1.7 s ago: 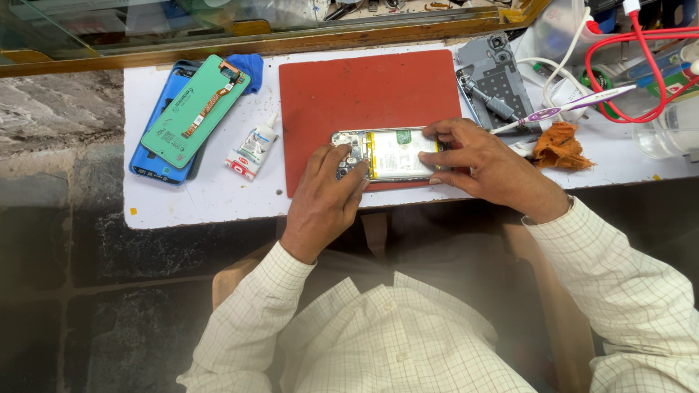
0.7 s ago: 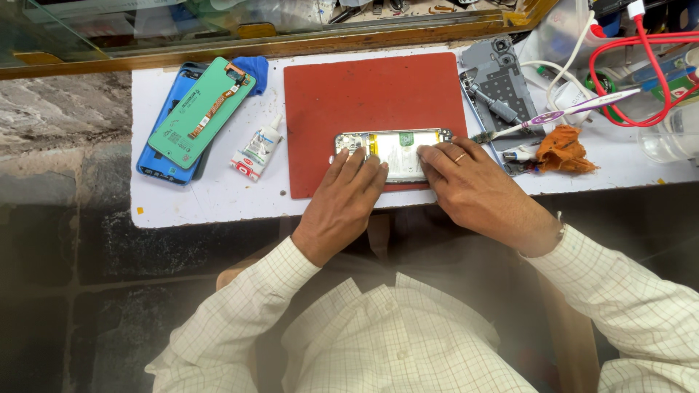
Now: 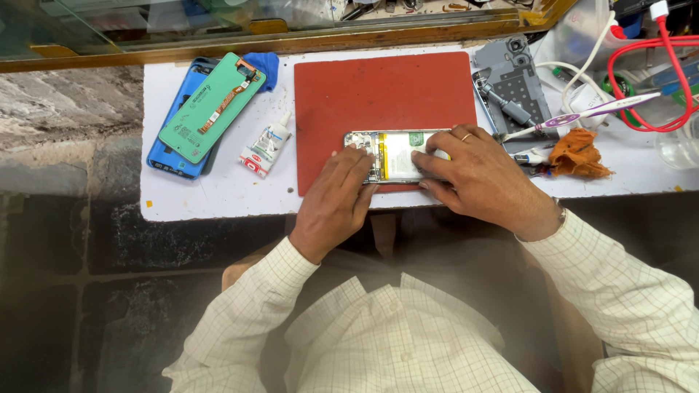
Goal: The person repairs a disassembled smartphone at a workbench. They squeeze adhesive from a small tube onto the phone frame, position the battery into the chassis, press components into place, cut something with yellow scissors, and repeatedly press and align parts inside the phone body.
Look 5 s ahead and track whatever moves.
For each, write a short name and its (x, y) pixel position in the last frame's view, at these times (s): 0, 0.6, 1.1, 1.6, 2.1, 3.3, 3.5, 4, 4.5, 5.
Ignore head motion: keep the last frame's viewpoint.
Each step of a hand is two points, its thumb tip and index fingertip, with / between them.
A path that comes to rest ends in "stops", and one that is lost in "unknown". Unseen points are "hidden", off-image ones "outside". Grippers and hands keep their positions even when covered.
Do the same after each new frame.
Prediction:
open smartphone chassis: (403, 157) (403, 157) (405, 157) (405, 157) (405, 157) (405, 129) (405, 93) (409, 93) stops
white phone battery with yellow edges: (414, 156) (413, 157) (400, 155) hidden hidden (418, 137) (412, 116) stops
left hand: (374, 186)/(371, 156) (394, 197)/(391, 164) (399, 197)/(398, 165) (400, 197)/(399, 170) (400, 197)/(400, 167) (392, 181)/(354, 146) (402, 107)/(376, 62) (415, 86)/(417, 75) (416, 88)/(416, 80) (419, 89)/(418, 82)
right hand: (424, 185)/(418, 160) (431, 184)/(418, 160) (408, 152)/(386, 139) (399, 158)/(385, 143) (407, 157)/(394, 139) (416, 139)/(417, 102) (405, 110)/(420, 70) (442, 60)/(456, 38) (432, 54)/(443, 43) (432, 69)/(437, 58)

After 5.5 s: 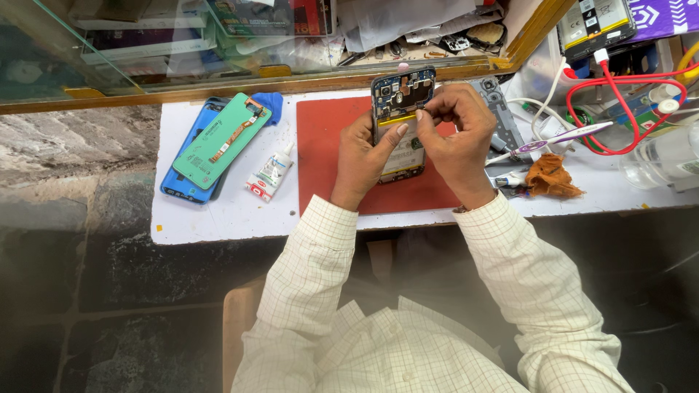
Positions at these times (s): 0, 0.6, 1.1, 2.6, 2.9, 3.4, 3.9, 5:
open smartphone chassis: (401, 124) (402, 126) (402, 125) (393, 122) (382, 136) (391, 176) (388, 183) (393, 183)
white phone battery with yellow edges: (401, 144) (402, 146) (402, 144) (396, 140) (391, 150) (403, 177) (402, 182) (403, 183)
left hand: (407, 124)/(405, 117) (407, 125)/(406, 118) (406, 125)/(405, 118) (399, 114)/(398, 106) (383, 126)/(373, 108) (348, 183)/(336, 169) (348, 194)/(332, 173) (371, 215)/(365, 167)
right hand: (414, 101)/(426, 97) (421, 93)/(433, 84) (415, 87)/(432, 83) (395, 137)/(416, 96) (392, 141)/(397, 111) (404, 167)/(387, 148) (409, 169)/(396, 148) (414, 170)/(409, 162)

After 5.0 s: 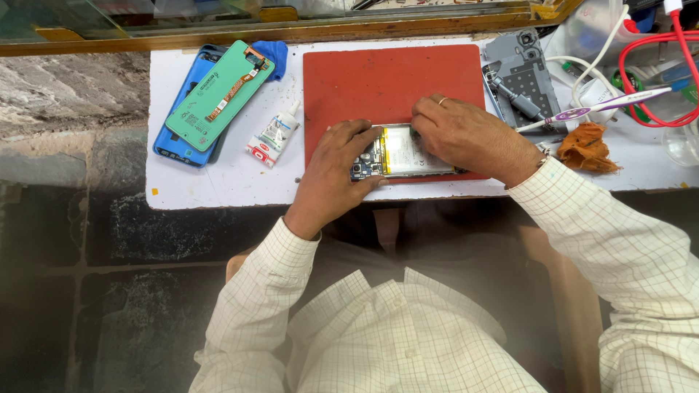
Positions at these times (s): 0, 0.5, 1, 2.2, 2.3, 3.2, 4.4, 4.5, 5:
white phone battery with yellow edges: (417, 151) (418, 150) (421, 148) (442, 92) stops
left hand: (381, 184)/(377, 132) (384, 182)/(379, 133) (384, 184)/(378, 135) (377, 167)/(370, 155) (377, 166)/(371, 159) (376, 156)/(372, 152) (372, 178)/(374, 156) (373, 178)/(378, 156) (376, 182)/(378, 157)
right hand: (430, 136)/(425, 128) (425, 126)/(426, 120) (420, 119)/(415, 110) (432, 101)/(437, 88) (414, 138)/(415, 124) (394, 167)/(397, 158) (404, 169)/(392, 163) stops

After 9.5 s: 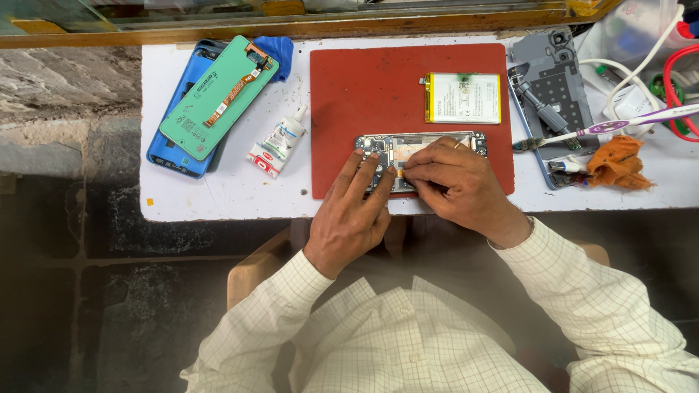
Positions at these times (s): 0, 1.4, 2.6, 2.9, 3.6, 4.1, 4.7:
left hand: (377, 199)/(390, 169) (378, 204)/(392, 169) (375, 203)/(390, 166) (375, 199)/(390, 165) (370, 200)/(381, 162) (365, 193)/(364, 161) (384, 248)/(388, 240)
right hand: (411, 179)/(407, 174) (415, 179)/(410, 175) (438, 178)/(432, 168) (464, 168)/(460, 151) (474, 142)/(485, 103) (463, 269)/(464, 263) (452, 262)/(481, 231)

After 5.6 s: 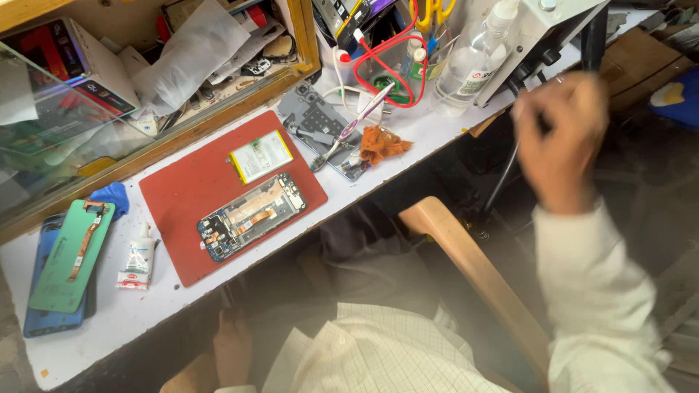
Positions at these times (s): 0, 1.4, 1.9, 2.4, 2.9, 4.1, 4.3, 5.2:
small piece of white tape: hidden hidden hidden hidden hidden (365, 176) (328, 198) (294, 233)
left hand: (240, 306)/(235, 302) (249, 318)/(241, 304) (452, 192)/(454, 174) (535, 45)/(526, 16) (531, 44)/(518, 39) (356, 184)/(364, 183) (323, 207)/(329, 208) (297, 257)/(284, 246)
right hand: (515, 116)/(518, 116) (566, 29)/(579, 18) (565, 44)/(566, 21) (551, 44)/(554, 14) (550, 48)/(551, 17) (374, 184)/(380, 158) (336, 202)/(336, 190) (297, 232)/(294, 229)

